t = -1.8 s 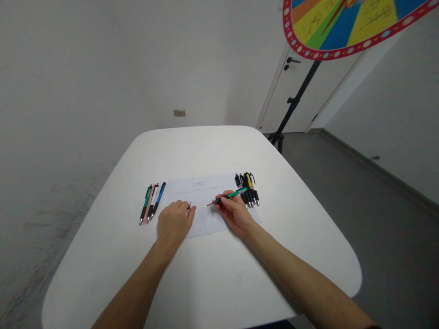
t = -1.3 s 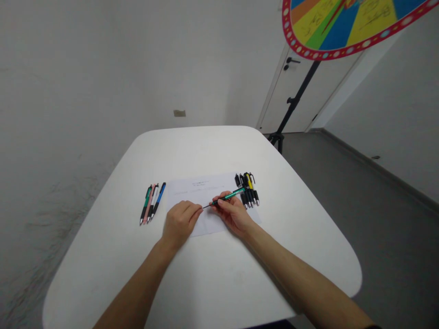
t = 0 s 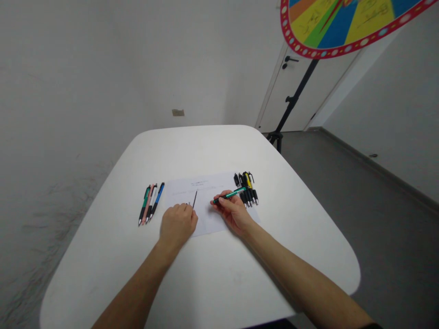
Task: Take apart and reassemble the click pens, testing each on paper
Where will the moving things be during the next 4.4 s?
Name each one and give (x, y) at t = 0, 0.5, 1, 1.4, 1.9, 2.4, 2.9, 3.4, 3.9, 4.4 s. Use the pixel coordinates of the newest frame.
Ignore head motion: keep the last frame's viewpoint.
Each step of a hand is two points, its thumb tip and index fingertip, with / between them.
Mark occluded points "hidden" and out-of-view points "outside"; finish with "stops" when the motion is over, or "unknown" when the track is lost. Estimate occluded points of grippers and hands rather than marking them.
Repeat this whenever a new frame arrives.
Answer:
green click pen barrel: (231, 195) (230, 195) (222, 201) (224, 199) (213, 200) (215, 197) (225, 193) stops
black rubber pen grip: (217, 201) (216, 203) (206, 210) (208, 207) (202, 209) (204, 206) (212, 200) (210, 201) (204, 205) (202, 204)
left hand: (191, 211)/(190, 215) (198, 210)/(193, 215) (205, 214)/(202, 213) (202, 213)/(199, 211) (187, 207)/(193, 206) (198, 211)/(198, 210) (198, 208)/(195, 209) (203, 209)/(198, 203) (201, 208)/(203, 207) (204, 212)/(204, 211)
right hand: (218, 199)/(223, 196) (222, 194)/(222, 197) (213, 205)/(213, 204) (217, 200)/(217, 200) (206, 205)/(205, 206) (208, 201)/(207, 201) (216, 194)/(218, 194) (215, 195)/(218, 195) (218, 194)/(221, 192) (218, 193)/(216, 189)

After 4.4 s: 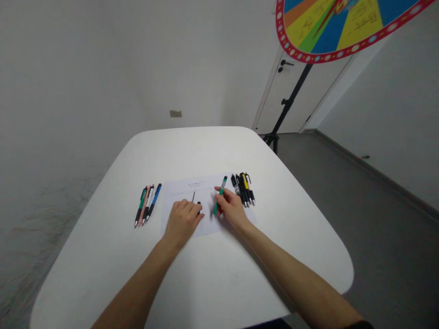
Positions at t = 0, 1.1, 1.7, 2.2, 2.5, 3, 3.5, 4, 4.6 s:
green click pen barrel: (220, 196) (211, 199) (212, 207) (212, 206) (212, 206) (212, 206) (209, 197) (217, 192) (223, 197)
left hand: (201, 213)/(201, 212) (178, 205)/(184, 200) (166, 202)/(172, 195) (189, 210)/(189, 195) (197, 214)/(197, 199) (195, 209)/(199, 197) (198, 211)/(202, 201) (197, 210)/(197, 208) (195, 210)/(192, 206)
right hand: (215, 194)/(213, 189) (208, 205)/(207, 200) (216, 202)/(211, 199) (216, 204)/(212, 200) (218, 202)/(212, 199) (216, 202)/(212, 193) (212, 211)/(207, 200) (218, 194)/(220, 183) (219, 196)/(221, 197)

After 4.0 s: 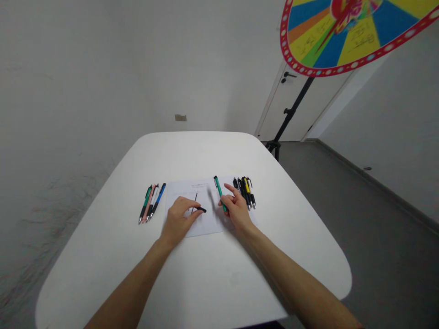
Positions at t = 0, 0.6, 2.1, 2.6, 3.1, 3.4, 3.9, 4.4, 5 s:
green click pen barrel: (220, 194) (226, 198) (219, 205) (219, 206) (220, 206) (220, 206) (219, 206) (226, 201) (227, 200)
black rubber pen grip: (201, 209) (202, 206) (204, 209) (205, 210) (205, 210) (205, 210) (205, 211) (212, 206) (213, 204)
right hand: (221, 195)/(223, 185) (222, 197)/(223, 198) (210, 209)/(215, 208) (210, 210)/(215, 209) (210, 209)/(215, 209) (211, 209)/(215, 210) (211, 206)/(216, 208) (217, 200)/(224, 202) (219, 198)/(225, 201)

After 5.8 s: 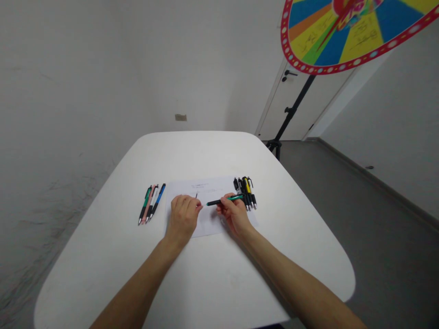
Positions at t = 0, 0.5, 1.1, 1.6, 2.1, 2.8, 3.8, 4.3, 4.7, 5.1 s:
thin ink refill: (196, 196) (196, 196) (196, 196) (196, 196) (200, 201) (211, 211) (207, 203) (204, 208) stops
black rubber pen grip: (213, 203) (214, 202) (212, 204) (213, 204) (220, 199) (224, 195) (225, 195) (211, 206) stops
left hand: (201, 205)/(200, 208) (201, 205)/(200, 209) (202, 207)/(202, 209) (208, 212)/(200, 203) (197, 208)/(196, 208) (195, 214)/(199, 217) (193, 207)/(194, 211) (198, 210)/(200, 211) (201, 209)/(198, 206) (200, 207)/(199, 208)
right hand: (220, 198)/(225, 199) (221, 197)/(226, 199) (218, 199)/(222, 201) (218, 199)/(219, 201) (224, 193)/(225, 198) (229, 191)/(229, 194) (231, 192)/(232, 194) (219, 200)/(222, 202) stops

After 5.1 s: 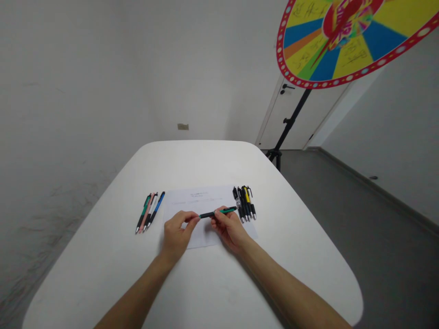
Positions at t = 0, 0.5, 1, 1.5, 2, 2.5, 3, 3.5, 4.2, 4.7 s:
thin ink refill: (199, 215) (199, 215) (198, 214) (199, 212) (201, 211) (200, 211) (202, 209) (204, 208) (203, 210) hidden
left hand: (198, 216)/(197, 217) (194, 216)/(194, 214) (189, 217)/(191, 205) (187, 219)/(188, 215) (193, 217)/(194, 213) (196, 215)/(198, 216) (199, 217)/(201, 219) (192, 211)/(195, 212) stops
right hand: (215, 210)/(217, 214) (223, 205)/(226, 200) (213, 216)/(207, 213) (215, 215)/(210, 212) (215, 215)/(210, 211) (215, 214)/(211, 211) (216, 214)/(212, 211) (220, 211)/(216, 208) stops

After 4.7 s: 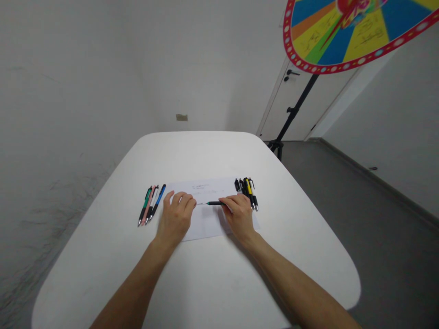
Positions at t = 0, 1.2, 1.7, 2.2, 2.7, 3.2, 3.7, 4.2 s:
green click pen barrel: (219, 203) (216, 207) (215, 206) (212, 208) (209, 211) stops
black rubber pen grip: (214, 203) (211, 206) (211, 206) (207, 208) (206, 211) stops
silver pen tip cone: (187, 209) (187, 209) (190, 208) (200, 208) (199, 211) stops
left hand: (193, 203)/(196, 204) (195, 208)/(192, 199) (192, 208)/(193, 208) (198, 208)/(199, 208) (198, 213)/(199, 212) (196, 211)/(200, 210) (197, 209)/(196, 217) (196, 208)/(196, 218)
right hand: (223, 203)/(217, 200) (220, 207)/(214, 204) (219, 206)/(215, 204) (217, 208)/(211, 205) (214, 211)/(209, 208) (210, 214)/(206, 210) stops

